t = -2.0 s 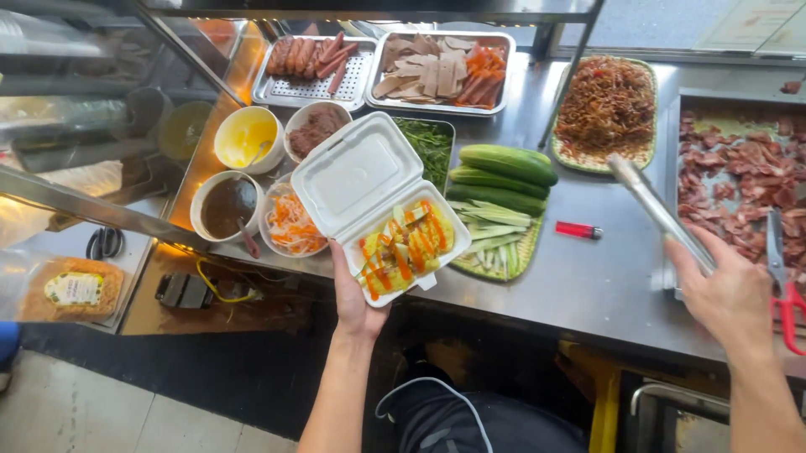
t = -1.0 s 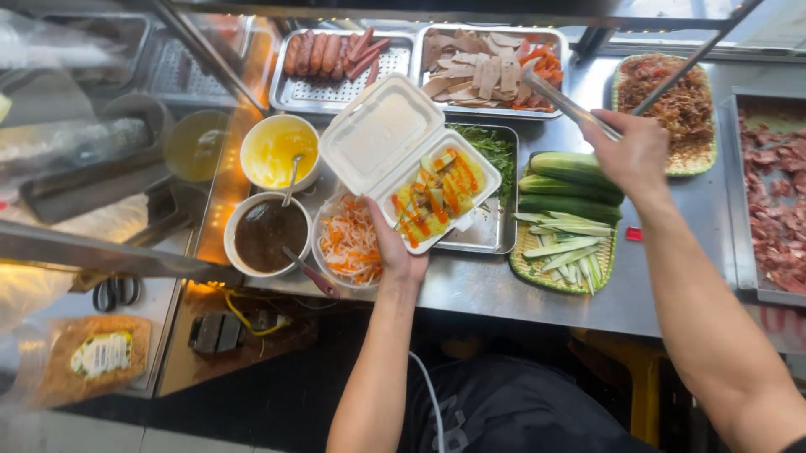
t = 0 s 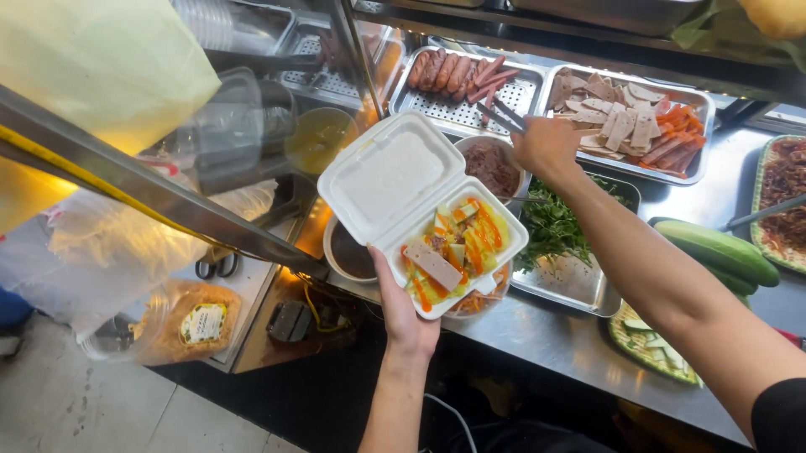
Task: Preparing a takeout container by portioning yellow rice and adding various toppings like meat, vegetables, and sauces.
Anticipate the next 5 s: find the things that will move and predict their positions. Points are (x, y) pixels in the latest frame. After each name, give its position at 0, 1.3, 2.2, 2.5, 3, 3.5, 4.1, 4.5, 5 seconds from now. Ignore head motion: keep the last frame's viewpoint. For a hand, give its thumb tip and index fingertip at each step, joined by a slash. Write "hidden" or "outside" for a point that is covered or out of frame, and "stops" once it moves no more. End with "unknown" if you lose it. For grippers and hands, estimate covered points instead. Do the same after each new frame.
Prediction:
white foam takeout container: (422, 214) (761, 327) outside stops
metal tongs: (510, 121) outside outside outside outside stops
pale pork roll slice: (432, 264) (701, 371) outside stops
left hand: (370, 253)/(408, 225) (649, 307)/(684, 315) (749, 351)/(704, 344) outside/(797, 369) outside/(785, 360) (804, 363)/(788, 353) (782, 354)/(767, 345) (783, 376)/(774, 371) (782, 377)/(774, 369)
right hand: (516, 139)/(530, 135) outside outside outside outside outside outside outside outside

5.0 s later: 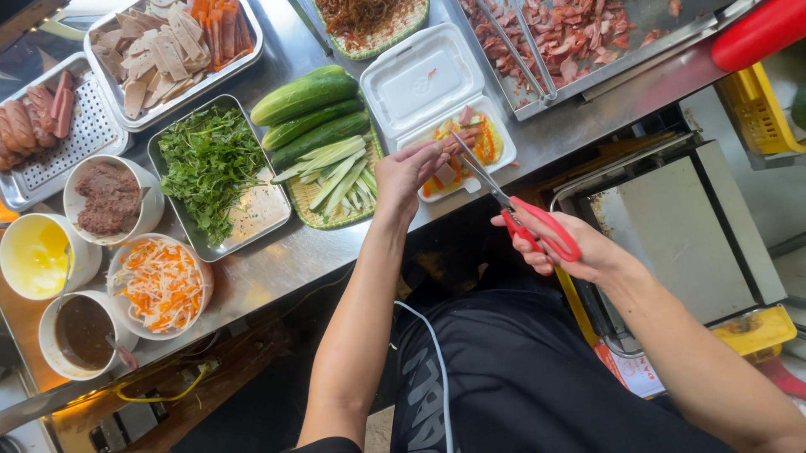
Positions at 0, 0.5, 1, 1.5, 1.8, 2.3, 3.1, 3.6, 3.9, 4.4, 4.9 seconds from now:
white foam takeout container: (438, 113) (438, 113) (438, 110) (388, 106) (358, 106) (334, 106) (198, 321) outside (96, 421) (72, 385) (64, 377)
metal tongs: (520, 47) (520, 47) (520, 47) (520, 47) (512, 25) (532, 187) (263, 209) (154, 309) (176, 304) (11, 397) (147, 317)
red-handled scissors: (513, 205) (545, 166) (508, 120) (594, 35) (599, 31) (599, 31) hidden hidden hidden hidden hidden
pale pork roll slice: (439, 169) (439, 169) (434, 160) (389, 175) (365, 179) (339, 178) (252, 377) outside outside (114, 435) (108, 442)
pink sausage strips: (456, 138) (450, 135) (450, 135) (400, 138) (372, 138) (349, 137) (233, 329) outside (130, 421) (98, 390) (79, 384)
clump of pickled carrot and daikon: hidden hidden hidden hidden hidden hidden hidden hidden (158, 299) (21, 381) (137, 343)
left hand: (433, 149)/(436, 141) (425, 156)/(407, 150) (398, 150)/(412, 156) (343, 155)/(378, 128) (319, 165)/(352, 138) (294, 164)/(340, 136) (210, 379)/(231, 311) outside/(135, 430) outside/(145, 402) (97, 431)/(120, 364) (88, 424)/(114, 356)
right hand: (528, 216)/(499, 224) (543, 199)/(526, 179) (497, 133)/(499, 114) (592, 63)/(622, 35) (520, 69)/(543, 54) (559, 223)/(564, 194) (312, 199)/(296, 168) (208, 284)/(188, 268) (227, 278)/(205, 261) (99, 320)/(62, 311) (230, 268)/(204, 255)

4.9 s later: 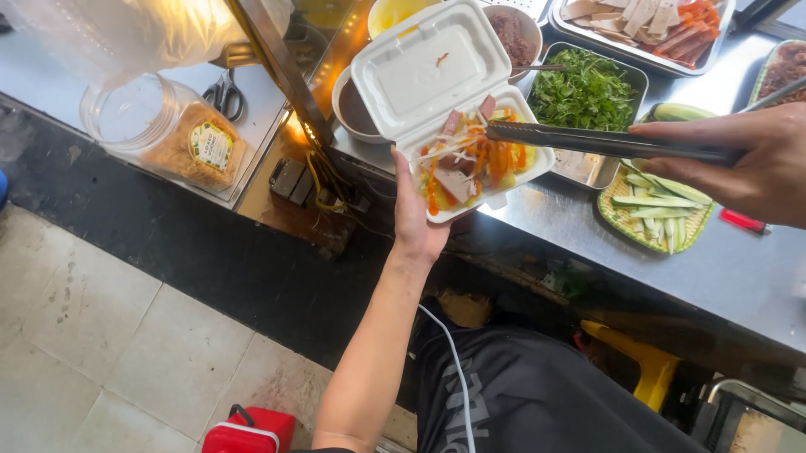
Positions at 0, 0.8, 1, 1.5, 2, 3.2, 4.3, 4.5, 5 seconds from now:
white foam takeout container: (451, 109) (487, 44) (476, 39) (466, 11) outside outside outside outside outside
metal tongs: (611, 142) outside outside outside outside outside (638, 32) (643, 32) outside
pale pork roll slice: (453, 184) (475, 118) (471, 113) (444, 82) (428, 58) (444, 58) hidden hidden hidden
clump of pickled carrot and daikon: (463, 142) (510, 66) (500, 59) (479, 38) (463, 14) (477, 15) hidden hidden hidden
clump of pale meat floss: hidden hidden hidden hidden outside outside (479, 46) (481, 39) outside
left hand: (393, 153)/(439, 132) (421, 80)/(472, 49) (414, 80)/(458, 54) (394, 36)/(457, 17) (383, 4)/outside (398, 6)/(452, 5) outside outside outside
right hand: (660, 174)/(635, 146) outside outside outside outside outside (676, 74)/(694, 45) (685, 66)/(705, 37) outside

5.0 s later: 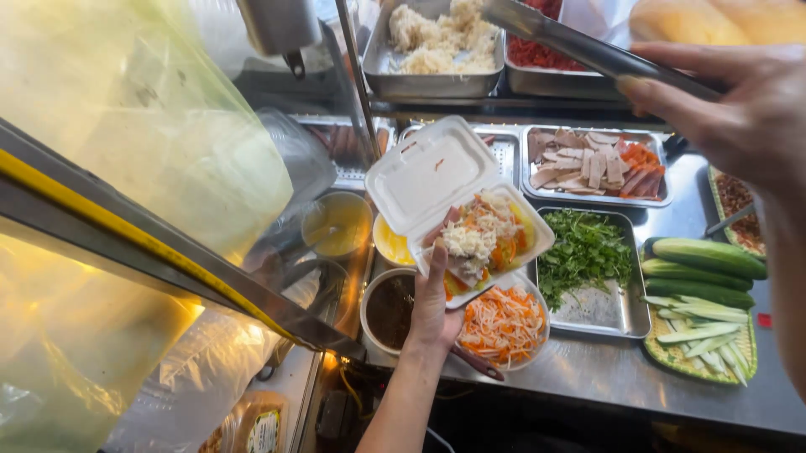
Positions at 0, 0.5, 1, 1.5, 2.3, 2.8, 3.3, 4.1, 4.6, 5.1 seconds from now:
white foam takeout container: (458, 211) (459, 201) (474, 205) (494, 222) (432, 435) (392, 447) (392, 441) (399, 426) outside outside
metal tongs: (592, 53) (582, 185) (611, 235) (663, 250) (608, 278) stops
sauce ladle with brown handle: (466, 357) (466, 357) (466, 357) (466, 357) (466, 357) (450, 326) (455, 275) (506, 309) (519, 300) (530, 292)
clump of pale meat floss: (472, 234) (475, 232) (488, 242) (511, 260) outside outside outside (462, 431) (424, 452) outside
left hand: (437, 250)/(450, 215) (457, 254)/(451, 210) (470, 263)/(469, 216) (435, 256)/(484, 232) outside/(428, 446) outside outside/(393, 446) outside/(408, 431) outside/(376, 445) outside
right hand: (631, 85)/(640, 45) (618, 215)/(610, 178) (643, 269)/(631, 234) (704, 289)/(699, 246) (546, 341)/(519, 307) (462, 313)/(457, 301) (488, 251)/(483, 245) (639, 260)/(619, 270) unknown

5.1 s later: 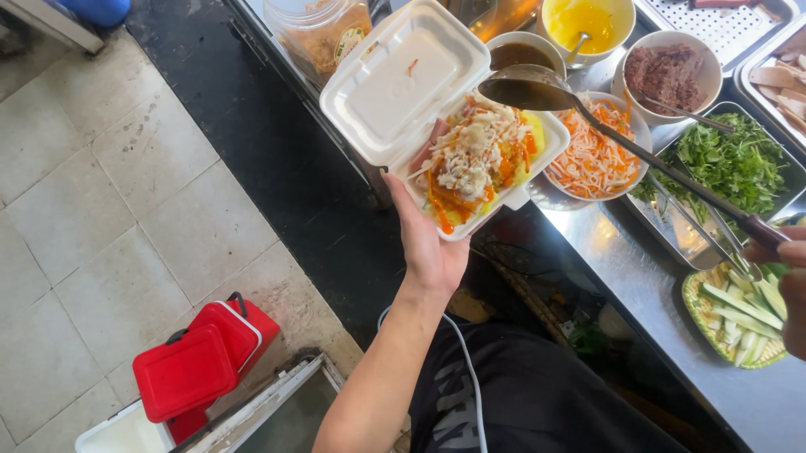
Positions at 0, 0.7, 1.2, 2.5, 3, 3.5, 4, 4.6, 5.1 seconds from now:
white foam takeout container: (443, 117) (449, 145) (691, 247) outside outside outside outside outside outside
metal tongs: (705, 229) (705, 229) (705, 229) outside outside outside outside outside outside
sauce ladle with brown handle: (636, 151) (544, 112) (559, 115) stops
clump of pale meat floss: (472, 151) (459, 189) (659, 293) outside outside outside outside outside outside
left hand: (383, 172)/(433, 128) (378, 168)/(437, 156) (624, 231)/(667, 240) outside outside outside outside outside outside
right hand: (792, 273)/(774, 248) (555, 144)/(558, 130) outside outside outside outside outside outside outside

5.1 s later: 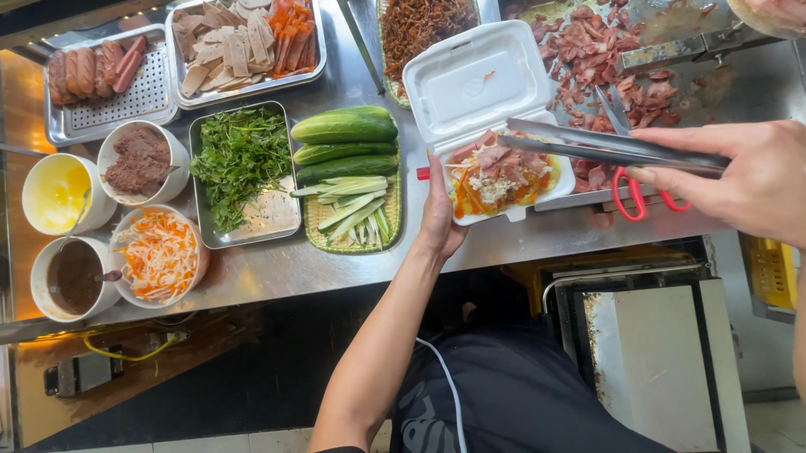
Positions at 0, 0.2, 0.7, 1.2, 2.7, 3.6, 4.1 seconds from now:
white foam takeout container: (489, 122) (490, 122) (450, 132) (174, 323) outside outside outside
metal tongs: (611, 147) (582, 161) (588, 120) (266, 235) hidden hidden hidden
clump of pale meat floss: (494, 180) (499, 186) (472, 187) (224, 355) hidden hidden hidden
portion of chopped grilled meat: (504, 159) (491, 153) (465, 161) (216, 334) outside hidden hidden
left hand: (431, 159)/(472, 150) (431, 162)/(470, 152) (392, 185)/(434, 164) (152, 405)/(190, 340) outside outside outside
right hand: (647, 180)/(636, 138) (625, 187)/(612, 146) (623, 148)/(643, 129) unknown

